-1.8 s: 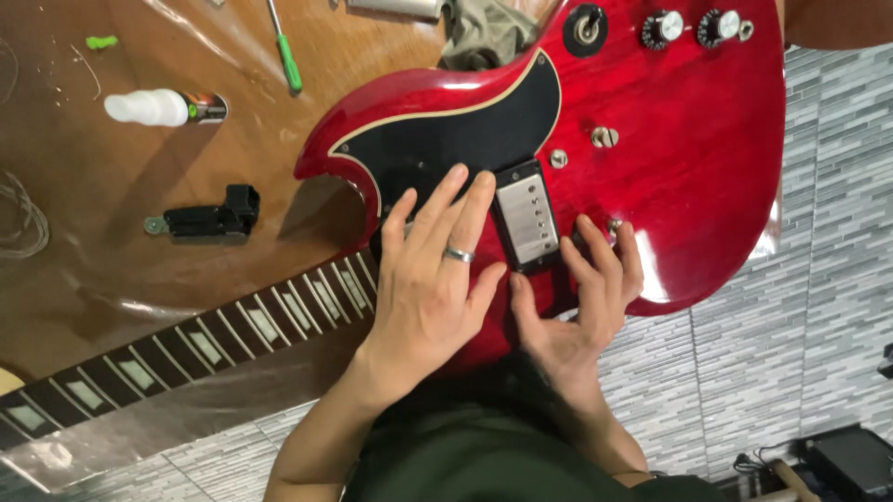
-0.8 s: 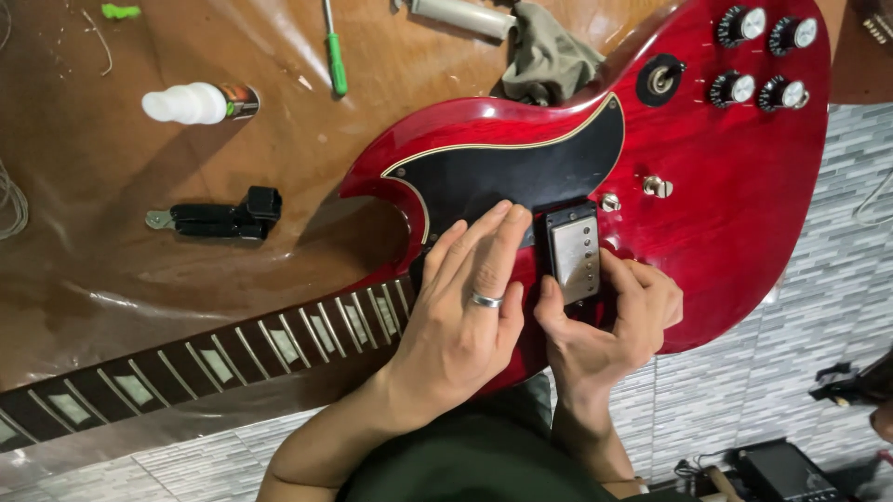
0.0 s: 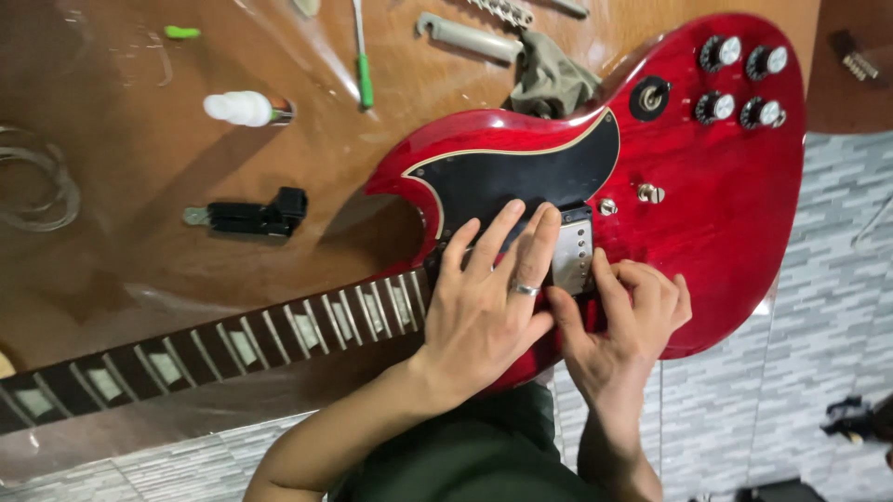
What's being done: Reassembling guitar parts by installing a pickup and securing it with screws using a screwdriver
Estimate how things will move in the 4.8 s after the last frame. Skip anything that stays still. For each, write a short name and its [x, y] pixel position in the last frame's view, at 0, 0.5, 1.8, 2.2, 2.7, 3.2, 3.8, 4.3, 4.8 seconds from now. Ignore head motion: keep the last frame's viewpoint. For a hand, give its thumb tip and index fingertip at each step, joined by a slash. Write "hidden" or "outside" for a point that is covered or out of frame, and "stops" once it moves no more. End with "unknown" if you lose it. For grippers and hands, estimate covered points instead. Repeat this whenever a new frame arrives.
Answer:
chrome pickup with black mounting ring: [572, 254] [564, 275] [568, 288] [563, 291] [563, 288] [579, 273] [565, 284] [571, 289] [573, 289]
left hand: [545, 293]/[554, 216] [567, 341]/[550, 227] [550, 310]/[577, 216] [550, 308]/[572, 212] [553, 307]/[568, 210] [555, 310]/[568, 210] [554, 309]/[570, 213] [579, 316]/[575, 226] [580, 313]/[572, 228]
right hand: [553, 287]/[594, 256] [428, 31]/[417, 24] [566, 235]/[563, 239] [565, 236]/[555, 237] [575, 223]/[572, 232] [564, 250]/[580, 225] [576, 221]/[580, 226] [580, 234]/[574, 234] [577, 232]/[575, 230]

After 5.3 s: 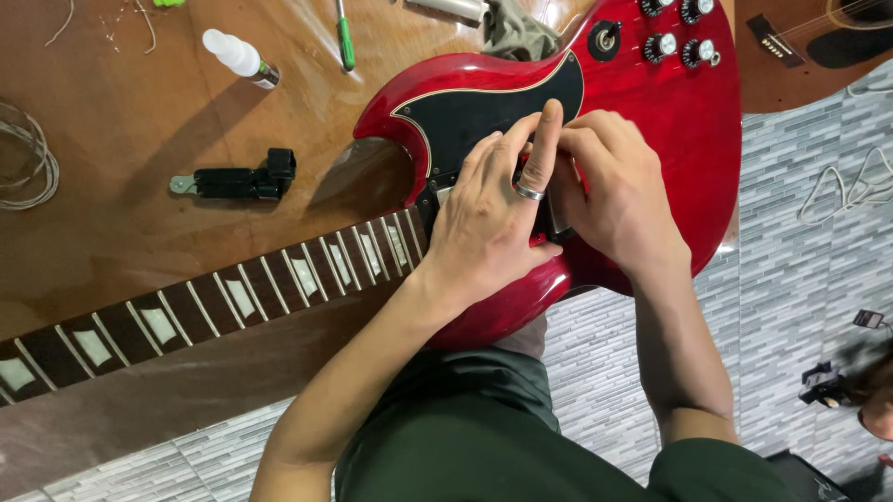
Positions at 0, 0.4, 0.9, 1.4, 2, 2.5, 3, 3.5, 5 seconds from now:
right hand: [553, 150]/[550, 144] [555, 155]/[548, 142] [552, 145]/[551, 147] [553, 145]/[557, 145] [553, 153]/[554, 132] [552, 138]/[560, 149] [562, 152]/[556, 138] [564, 136]/[567, 152] [553, 140]/[570, 156]

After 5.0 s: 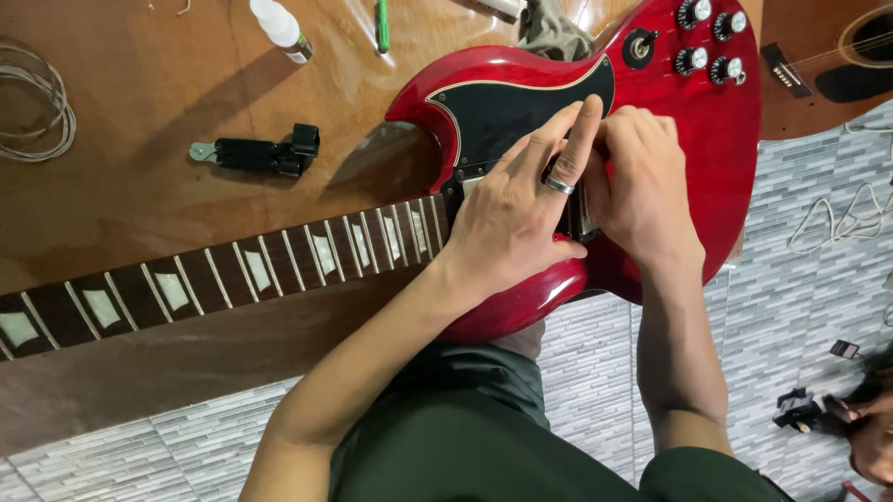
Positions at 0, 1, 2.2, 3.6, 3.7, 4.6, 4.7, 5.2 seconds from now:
chrome pickup with black mounting ring: [583, 204] [585, 199] [559, 188] [574, 200] [574, 200] [589, 209] stops
black-handled screwdriver: hidden hidden hidden outside outside [716, 121] [714, 122] [689, 172]
left hand: [591, 250]/[591, 114] [570, 212]/[577, 118] [518, 300]/[527, 287] [552, 342]/[562, 314] [558, 333]/[561, 309] [562, 249]/[565, 124] [561, 248]/[564, 124] [571, 248]/[563, 137]
right hand: [584, 139]/[599, 156] [571, 182]/[588, 159] [539, 182]/[555, 162] outside outside [682, 139]/[723, 100] [683, 139]/[727, 99] [632, 172]/[837, 118]

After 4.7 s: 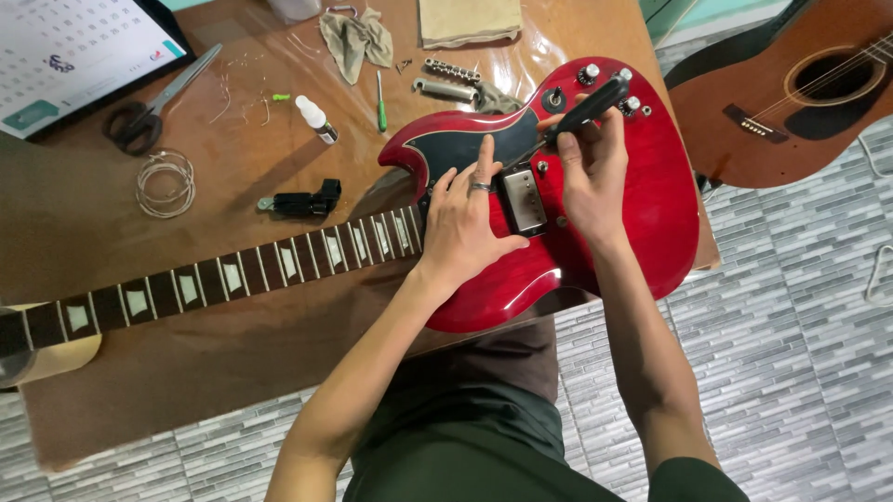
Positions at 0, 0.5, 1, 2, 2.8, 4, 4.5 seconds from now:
black-handled screwdriver: [578, 114] [545, 133] [530, 144] [520, 147] [526, 136] [519, 153] [528, 148]
left hand: [523, 247]/[484, 137] [531, 245]/[481, 142] [530, 254]/[479, 146] [541, 239]/[486, 132] [547, 235]/[554, 200] [552, 225]/[540, 184] [550, 221]/[542, 179]
right hand: [565, 131]/[578, 98] [529, 153]/[582, 68] [515, 123]/[578, 134] [517, 156]/[520, 138] [515, 148]/[539, 126] [517, 155]/[516, 144] [529, 150]/[523, 142]

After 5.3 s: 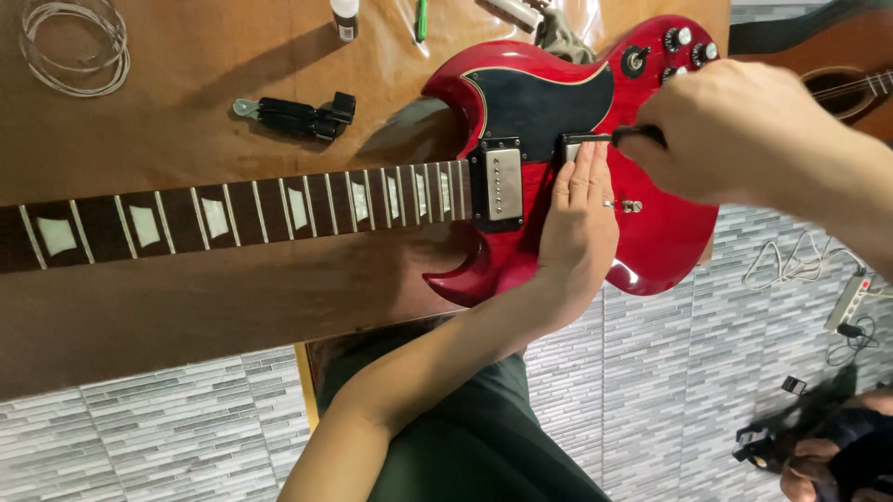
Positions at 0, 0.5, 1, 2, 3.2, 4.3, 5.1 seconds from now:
chrome pickup with black mounting ring: [575, 155] [576, 152] [575, 149] [577, 149] [579, 148] [578, 150] [596, 176]
black-handled screwdriver: [636, 137] [650, 125] [642, 123] [665, 121] stops
left hand: [598, 200]/[606, 154] [606, 210]/[601, 166] [606, 204]/[607, 152] [607, 198]/[610, 149] [597, 196]/[612, 150] [598, 196]/[614, 152] [589, 233]/[585, 128]
right hand: [634, 133]/[702, 161] [637, 136]/[655, 108] [636, 106]/[676, 86] [629, 159]/[692, 98] [676, 136]/[698, 69] [656, 140]/[672, 77] [643, 114]/[682, 105]

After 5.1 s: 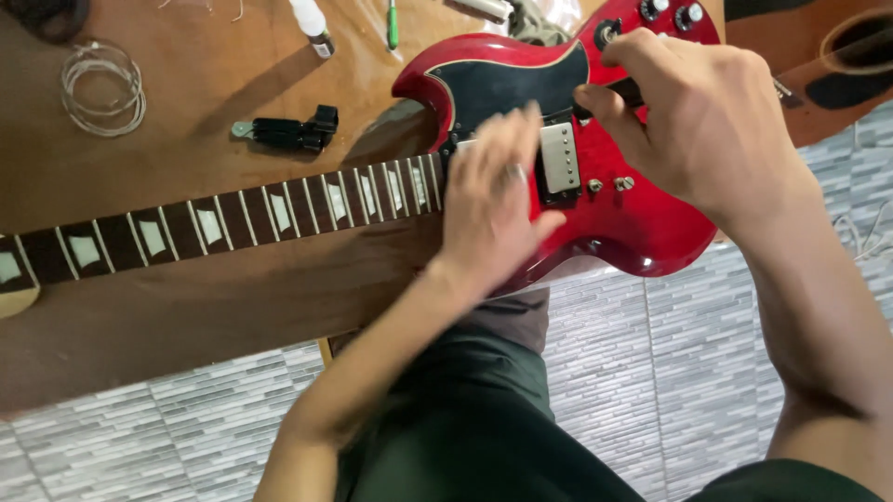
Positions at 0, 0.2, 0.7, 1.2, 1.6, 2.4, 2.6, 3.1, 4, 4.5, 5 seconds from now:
black-handled screwdriver: [611, 96] [617, 93] [594, 97] [610, 91] [591, 113] [612, 85] [614, 93] [598, 95] [608, 94] stops
left hand: [567, 217]/[534, 111] [565, 206]/[545, 58] [563, 203]/[554, 61] [562, 208]/[557, 62] [560, 208]/[553, 64] stops
right hand: [587, 89]/[622, 74] [585, 93]/[630, 84] [593, 78]/[627, 63] [603, 76]/[620, 26] [592, 81]/[630, 94] [579, 93]/[644, 69] [566, 94]/[654, 94] [575, 121]/[602, 50] [585, 99]/[637, 99] [602, 112]/[624, 72] [603, 102]/[617, 79]

